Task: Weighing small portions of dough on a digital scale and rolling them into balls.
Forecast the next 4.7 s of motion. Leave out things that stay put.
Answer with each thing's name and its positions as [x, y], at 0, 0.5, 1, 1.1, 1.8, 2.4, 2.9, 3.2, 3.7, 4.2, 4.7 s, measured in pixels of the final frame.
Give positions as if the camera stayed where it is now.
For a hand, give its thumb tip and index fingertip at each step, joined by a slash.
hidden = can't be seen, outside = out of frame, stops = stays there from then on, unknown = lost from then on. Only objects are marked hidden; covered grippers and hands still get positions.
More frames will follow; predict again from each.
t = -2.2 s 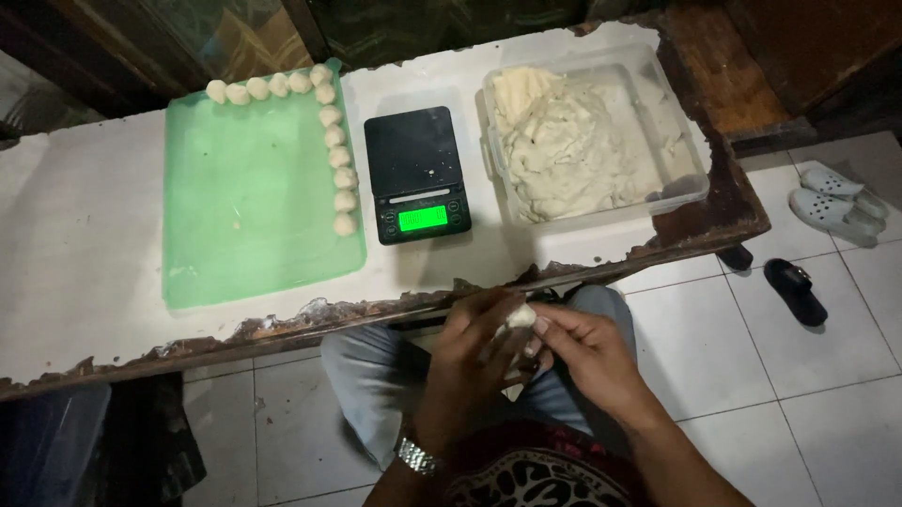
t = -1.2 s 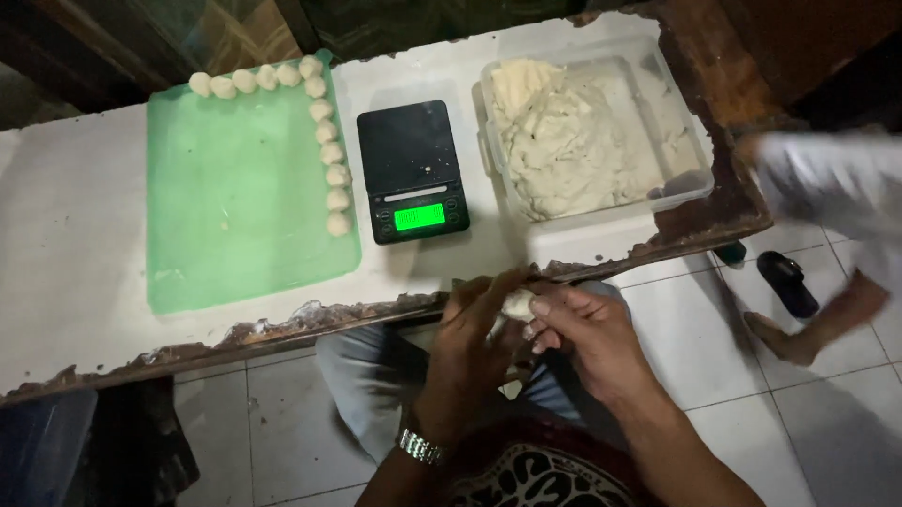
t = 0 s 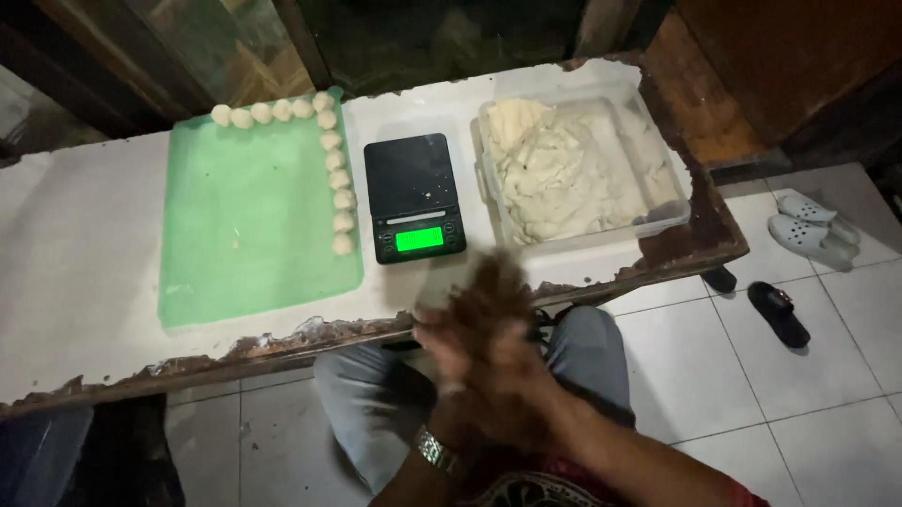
white dough ball: hidden hidden hidden [482, 357] [480, 346] [454, 351] [363, 302] [288, 154] [302, 126] [308, 126] [319, 119]
left hand: [445, 320]/[485, 273] [460, 308]/[497, 284] [506, 336]/[508, 339] [493, 329]/[504, 317] [494, 369]/[464, 315] [476, 369]/[448, 332] [391, 314]/[367, 302] [306, 170]/[284, 152] [305, 133]/[293, 120] [305, 139]/[295, 126] [319, 124]/[305, 107]
right hand: [453, 389]/[430, 345] [475, 358]/[454, 309] [480, 317]/[483, 253] [497, 308]/[507, 257] [502, 333]/[482, 321] [486, 345]/[470, 326] [486, 310]/[481, 301] [487, 291]/[481, 290] [484, 289]/[479, 293] [489, 289]/[484, 293] [498, 288]/[489, 290]

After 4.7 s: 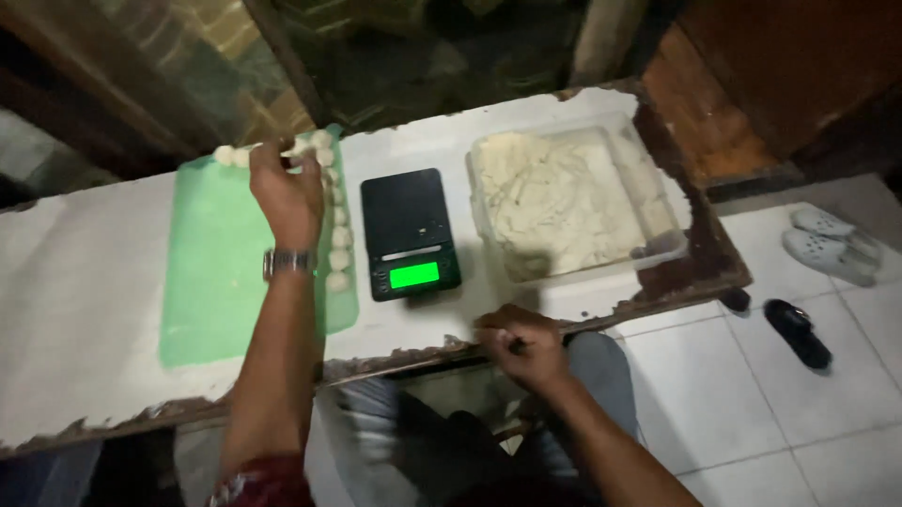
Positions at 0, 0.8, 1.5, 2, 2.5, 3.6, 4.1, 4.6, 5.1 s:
white dough ball: hidden hidden [612, 228] [621, 230] [670, 188] [621, 228] [625, 219] [576, 259] [550, 313]
left hand: [313, 162]/[298, 147] [547, 243]/[569, 228] [572, 248]/[583, 231] [614, 241]/[607, 219] [606, 243]/[600, 215] [593, 239]/[596, 239] [606, 253]/[590, 216] [578, 275]/[568, 267] [534, 331]/[526, 320]
right hand: [489, 326]/[480, 328] [592, 255]/[608, 230] [614, 241]/[620, 222] [622, 239]/[624, 222] [664, 196]/[675, 182] [617, 235]/[620, 222] [631, 218]/[627, 205] [576, 257]/[567, 250] [547, 325]/[541, 329]

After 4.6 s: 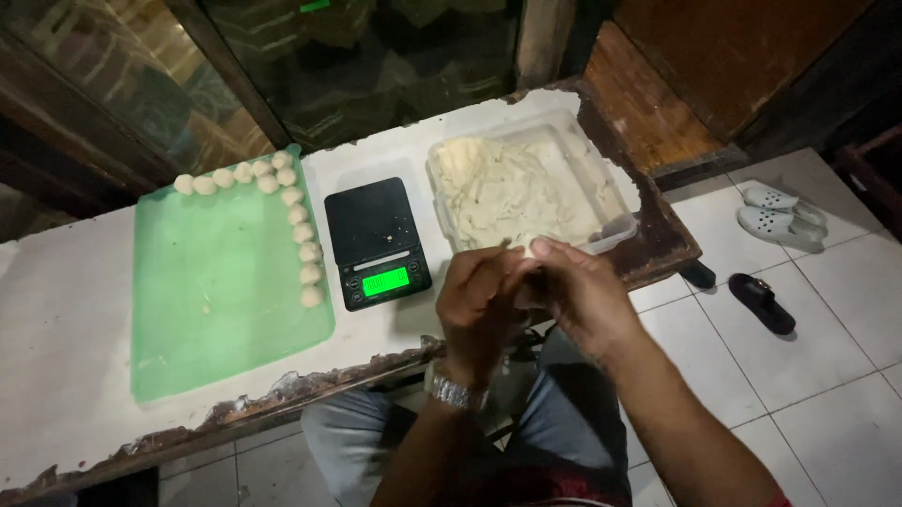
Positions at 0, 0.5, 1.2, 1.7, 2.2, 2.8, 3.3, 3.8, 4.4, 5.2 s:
white dough ball: [527, 248] [510, 301] [496, 350] [495, 348] [481, 370] [476, 360] [474, 357] [477, 362] [502, 375] [494, 359]
left hand: [529, 262]/[518, 254] [495, 319]/[487, 310] [494, 350]/[492, 331] [489, 365]/[489, 328] [490, 377]/[491, 352] [485, 378]/[474, 345] [483, 367]/[483, 339] [477, 358]/[497, 347] [508, 397]/[460, 324] [485, 364]/[489, 327]
right hand: [528, 246]/[520, 241] [509, 313]/[504, 317] [510, 347]/[497, 359] [507, 352]/[500, 346] [519, 372]/[500, 358] [515, 388]/[496, 353] [519, 385]/[480, 356] [507, 391]/[517, 350] [502, 393]/[508, 361] [519, 365]/[518, 351]

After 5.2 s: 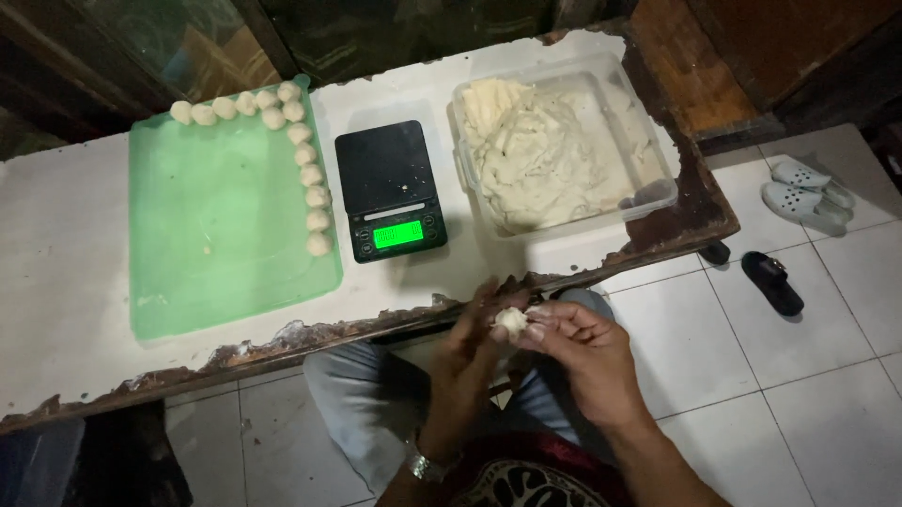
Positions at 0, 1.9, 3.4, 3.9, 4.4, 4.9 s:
white dough ball: [510, 323] hidden hidden [414, 329] [407, 339] [415, 341]
left hand: [503, 328]/[509, 289] [475, 306]/[434, 309] [488, 343]/[488, 340] [414, 329]/[419, 308] [403, 339]/[403, 326] [421, 349]/[410, 321]
right hand: [534, 330]/[534, 315] [502, 353]/[508, 332] [448, 350]/[439, 277] [435, 350]/[428, 307] [435, 357]/[424, 320] [436, 364]/[412, 323]

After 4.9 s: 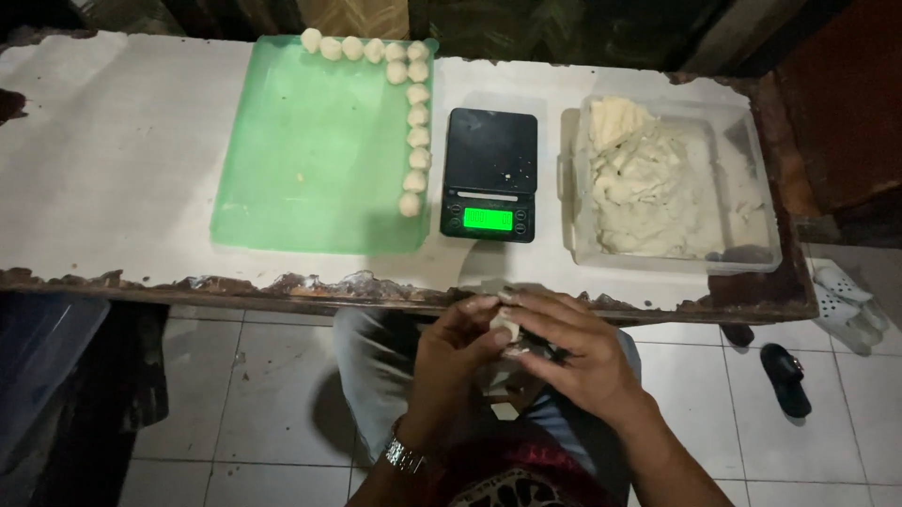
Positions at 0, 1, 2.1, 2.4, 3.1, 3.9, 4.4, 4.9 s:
white dough ball: [505, 325] [491, 140] stops
small pinch of dough: hidden hidden hidden hidden hidden [791, 229] [633, 315] [593, 330]
left hand: [507, 335]/[497, 305] [501, 362]/[497, 363] [494, 375]/[484, 383] [497, 374]/[487, 380] [492, 387]/[493, 372] [532, 369]/[535, 361] [625, 326]/[629, 307] [582, 322]/[586, 326]
right hand: [515, 354]/[511, 307] [518, 155]/[490, 136] [720, 230]/[725, 220] [708, 229]/[707, 212] [683, 243]/[696, 224] [814, 234]/[815, 218] [627, 317]/[632, 304] [600, 343]/[603, 306]

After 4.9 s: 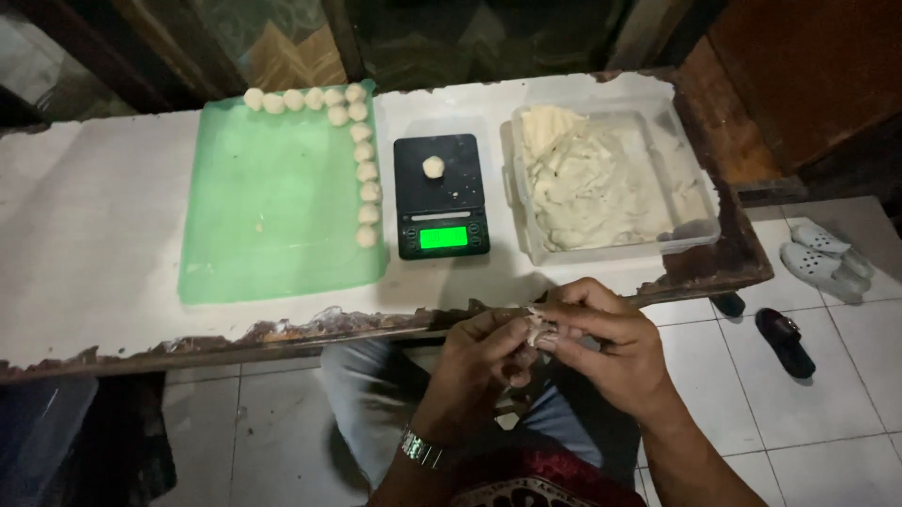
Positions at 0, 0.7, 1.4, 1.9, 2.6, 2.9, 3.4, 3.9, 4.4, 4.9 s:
small pinch of dough: [537, 330] [490, 326] [473, 329] [473, 306] [459, 310] [452, 296] [453, 286] [454, 299] [469, 229] [434, 158]
left hand: [527, 323]/[532, 327] [498, 335]/[482, 324] [475, 336]/[455, 322] [450, 321]/[441, 310] [449, 316]/[437, 299] [442, 302]/[437, 282] [454, 295]/[443, 272] [447, 299]/[445, 284] [431, 312]/[424, 304] [434, 301]/[429, 291]
right hand: [545, 340]/[540, 305] [509, 327]/[502, 320] [484, 320]/[481, 318] [486, 313]/[487, 299] [473, 316]/[473, 297] [467, 299]/[467, 285] [472, 280]/[476, 277] [466, 285]/[475, 281] [476, 236]/[470, 228] [441, 159]/[438, 151]

